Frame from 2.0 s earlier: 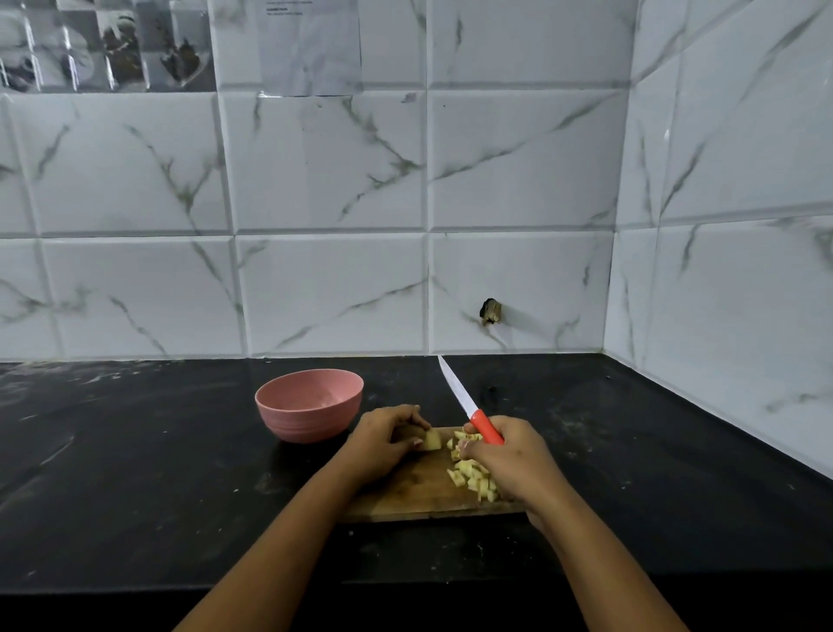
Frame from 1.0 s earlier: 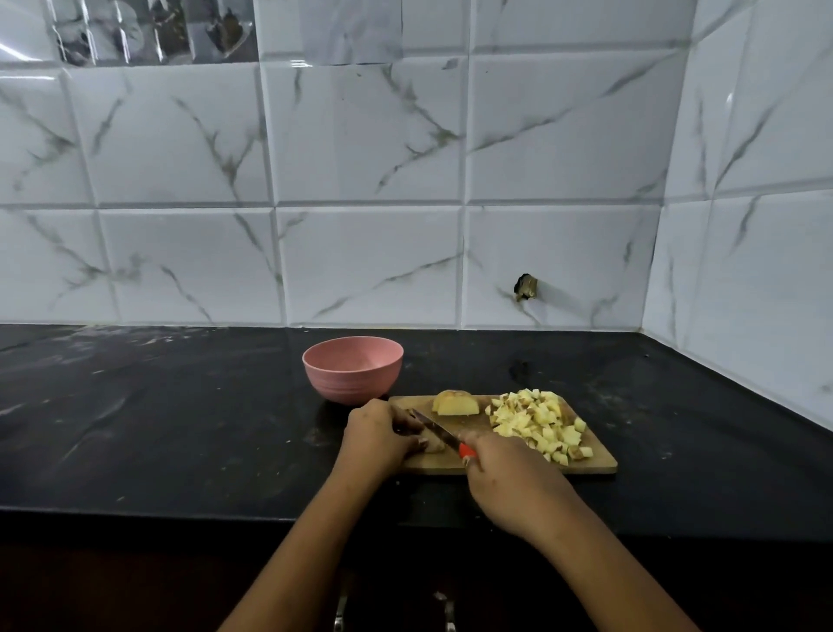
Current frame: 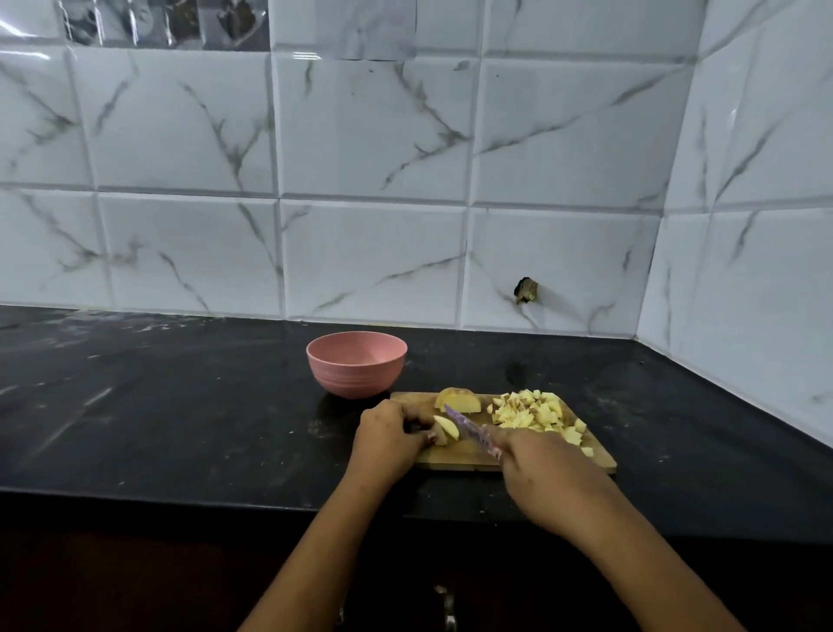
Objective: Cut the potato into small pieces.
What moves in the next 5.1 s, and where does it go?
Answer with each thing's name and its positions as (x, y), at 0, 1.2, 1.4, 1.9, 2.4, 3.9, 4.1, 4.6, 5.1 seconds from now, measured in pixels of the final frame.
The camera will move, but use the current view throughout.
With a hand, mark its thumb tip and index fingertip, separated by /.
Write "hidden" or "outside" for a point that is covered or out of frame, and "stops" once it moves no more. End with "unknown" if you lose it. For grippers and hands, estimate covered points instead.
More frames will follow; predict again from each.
knife with red handle: (476, 434) (462, 442) (461, 426) (464, 434) (489, 430) (511, 428) (512, 436) (482, 437) (479, 447)
potato slice: (442, 429) (442, 430) (443, 430) (434, 426) (448, 426) (474, 438) (476, 441) (472, 441) (465, 442)
left hand: (437, 430)/(436, 416) (434, 428)/(433, 419) (436, 430)/(436, 419) (446, 429)/(443, 404) (438, 416)/(463, 412) (471, 429)/(477, 419) (473, 435)/(475, 426) (472, 430)/(475, 421) (460, 439)/(457, 419)
right hand: (495, 438)/(468, 410) (487, 463)/(458, 432) (476, 428)/(455, 399) (471, 455)/(452, 422) (500, 451)/(492, 401) (522, 441)/(514, 431) (524, 452)/(519, 438) (508, 474)/(488, 432) (500, 467)/(483, 424)

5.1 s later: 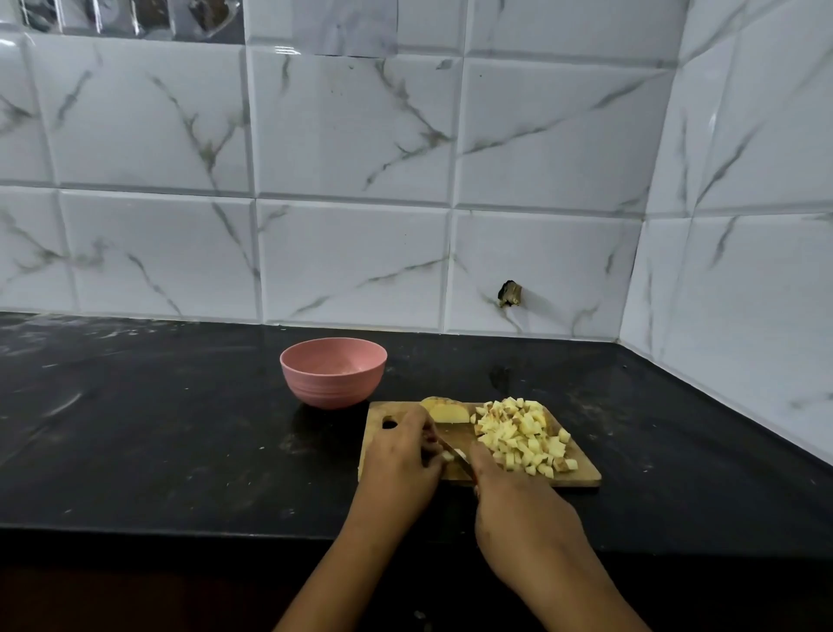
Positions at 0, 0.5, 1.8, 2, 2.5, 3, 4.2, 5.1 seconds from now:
knife with red handle: (461, 463) (456, 464) (480, 441) (473, 453) (457, 458) (448, 463) (451, 466) (481, 461)
left hand: (441, 453)/(437, 433) (434, 453)/(433, 445) (430, 434)/(439, 415) (441, 442)/(440, 427) (446, 441)/(438, 434) (442, 435)/(438, 432) (436, 433)/(429, 430) (414, 418)/(412, 410)
right hand: (483, 484)/(465, 438) (477, 495)/(460, 439) (494, 453)/(489, 446) (487, 462)/(480, 448) (486, 487)/(464, 425) (473, 501)/(453, 434) (474, 503)/(457, 444) (494, 462)/(481, 456)

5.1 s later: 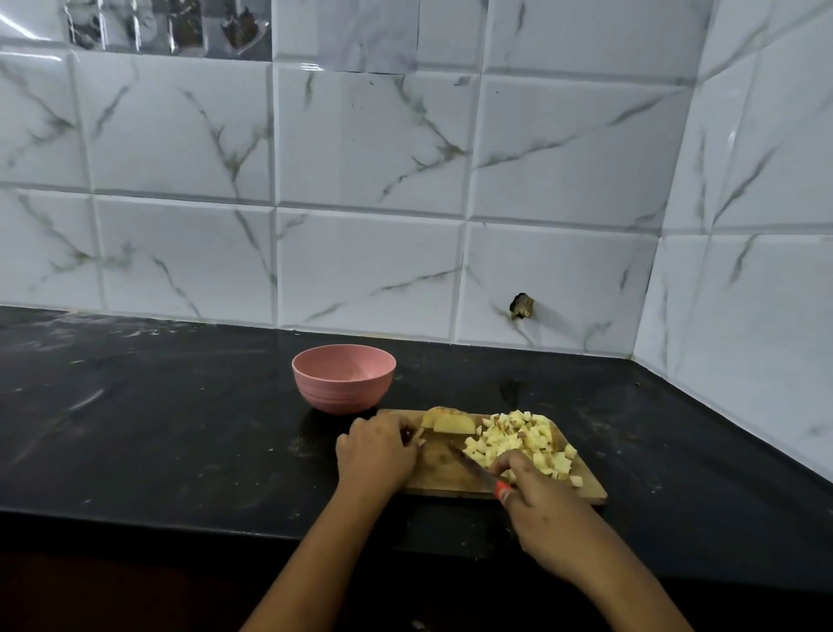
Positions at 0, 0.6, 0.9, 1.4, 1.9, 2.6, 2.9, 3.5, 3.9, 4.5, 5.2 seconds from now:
knife with red handle: (483, 473) (457, 461) (457, 454) (444, 465) (437, 467) (436, 463) (480, 455) (485, 464) (485, 461) (459, 452) (432, 443)
potato slice: hidden (429, 418) (429, 418) (429, 418) (429, 418) (429, 418) (438, 421) (455, 425) (438, 421) (429, 451) (427, 452)
left hand: (419, 426)/(418, 419) (437, 441)/(437, 435) (436, 442)/(432, 437) (428, 438)/(428, 434) (412, 445)/(407, 430) (424, 430)/(422, 419) (428, 430)/(425, 412) (454, 411)/(470, 398) (429, 414)/(440, 412) (427, 453)/(421, 434) (425, 443)/(420, 430)
right hand: (496, 474)/(483, 468) (478, 489)/(461, 441) (482, 479)/(466, 435) (473, 493)/(452, 448) (457, 507)/(438, 459) (448, 499)/(436, 454) (498, 472)/(486, 462) (501, 475)/(490, 467) (501, 470)/(488, 459) (477, 471)/(463, 445) (451, 466)/(434, 423)

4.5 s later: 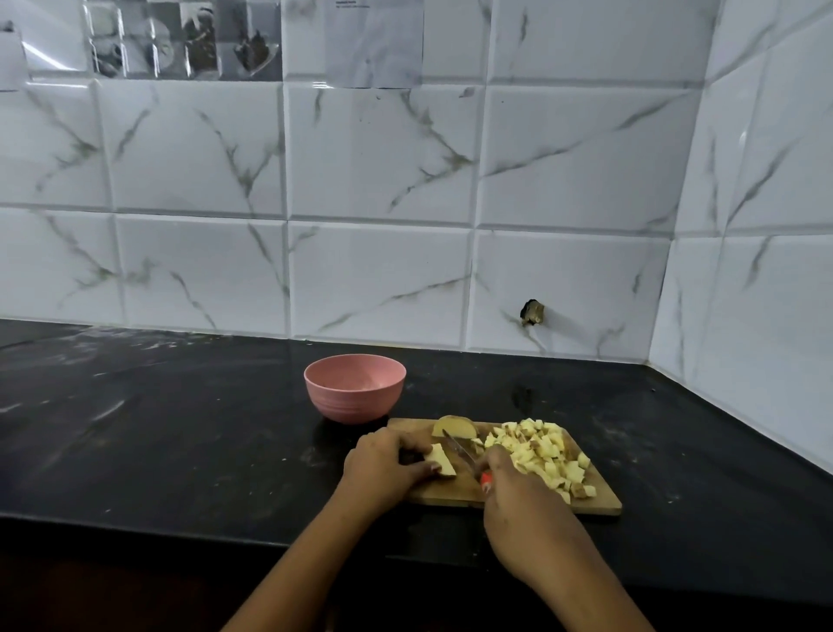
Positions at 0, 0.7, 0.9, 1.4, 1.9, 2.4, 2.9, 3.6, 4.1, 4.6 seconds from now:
knife with red handle: (470, 461) (443, 452) (445, 462) (465, 460) (448, 473) (451, 486) (492, 462) (486, 477) (476, 468) (457, 484)
potato slice: (440, 460) (438, 461) (438, 461) (444, 467) (441, 469) (447, 470) (453, 475) (463, 478) (456, 479) (452, 477)
left hand: (438, 462)/(432, 443) (435, 452)/(431, 439) (436, 453)/(429, 441) (440, 454)/(431, 441) (441, 458)/(437, 448) (439, 458)/(430, 449) (454, 461)/(451, 442) (457, 466)/(446, 455) (450, 469)/(445, 468) (450, 461)/(444, 461)
right hand: (487, 481)/(473, 454) (461, 475)/(444, 432) (465, 486)/(445, 457) (479, 468)/(469, 425) (460, 495)/(453, 471) (469, 525)/(454, 459) (505, 473)/(496, 444) (505, 489)/(494, 443) (516, 516)/(489, 445) (494, 532)/(469, 455)

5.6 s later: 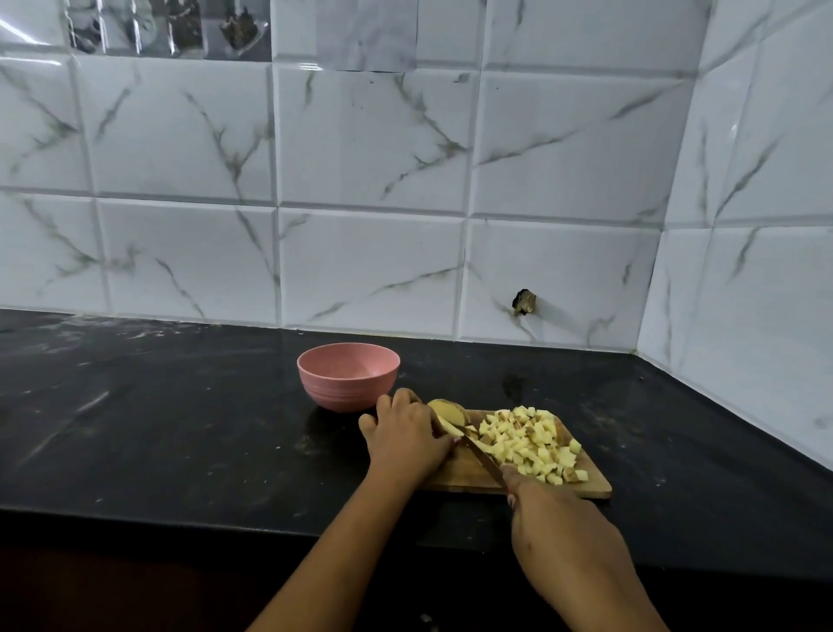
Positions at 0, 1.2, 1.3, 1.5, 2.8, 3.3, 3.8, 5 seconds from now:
knife with red handle: (488, 463) (471, 452) (471, 455) (459, 466) (482, 463) (464, 456) (472, 463) (458, 460)
potato slice: (449, 427) (447, 462) (447, 462) (443, 462) (422, 438) (445, 458) (444, 462) (434, 463)
left hand: (455, 426)/(438, 415) (443, 448)/(439, 438) (440, 449)/(435, 436) (438, 450)/(428, 438) (421, 427)/(420, 420) (444, 441)/(445, 435) (443, 445)/(438, 440) (432, 447)/(425, 437)
right hand: (519, 496)/(497, 442) (498, 497)/(479, 432) (498, 497)/(478, 429) (490, 519)/(469, 441) (511, 487)/(489, 436) (489, 485)/(473, 425) (498, 488)/(479, 427) (483, 487)/(465, 424)

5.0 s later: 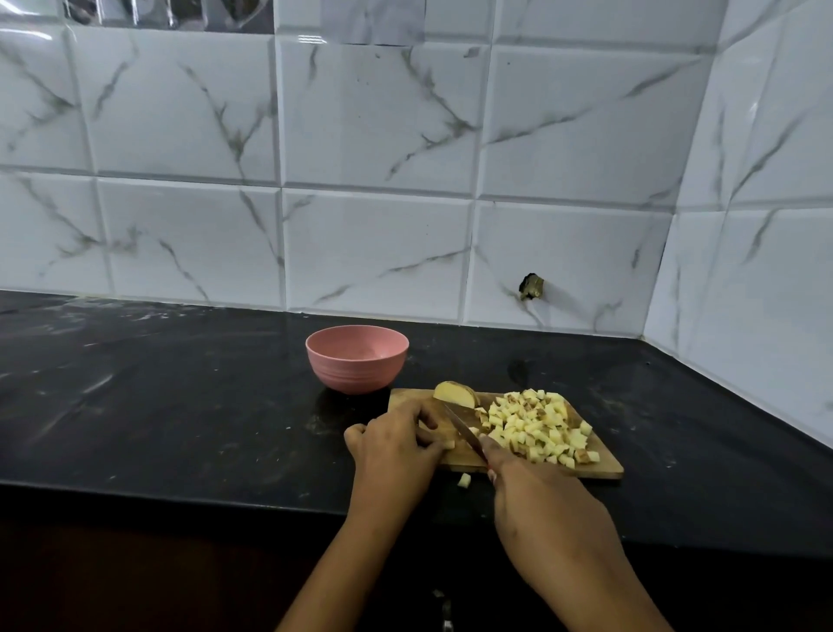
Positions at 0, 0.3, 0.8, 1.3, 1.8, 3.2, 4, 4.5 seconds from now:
knife with red handle: (471, 440) (482, 450) (511, 446) (539, 433) (506, 440) (527, 404) (481, 441) (464, 414)
potato slice: hidden hidden hidden hidden (457, 396) (457, 396) (450, 433) (450, 429)
potato chunk with skin: (456, 394) (456, 394) (456, 394) (475, 400) (463, 394) (464, 386) (459, 394) (459, 394)
left hand: (444, 427)/(437, 418) (442, 428)/(453, 420) (469, 453)/(455, 453) (476, 402)/(498, 399) (448, 387)/(460, 375) (449, 381)/(453, 374) (451, 436)/(442, 415) (449, 426)/(433, 412)
right hand: (497, 466)/(478, 404) (496, 458)/(478, 427) (525, 450)/(506, 419) (556, 444)/(537, 408) (527, 451)/(510, 412) (534, 427)/(528, 391) (499, 450)/(475, 431) (484, 422)/(478, 414)

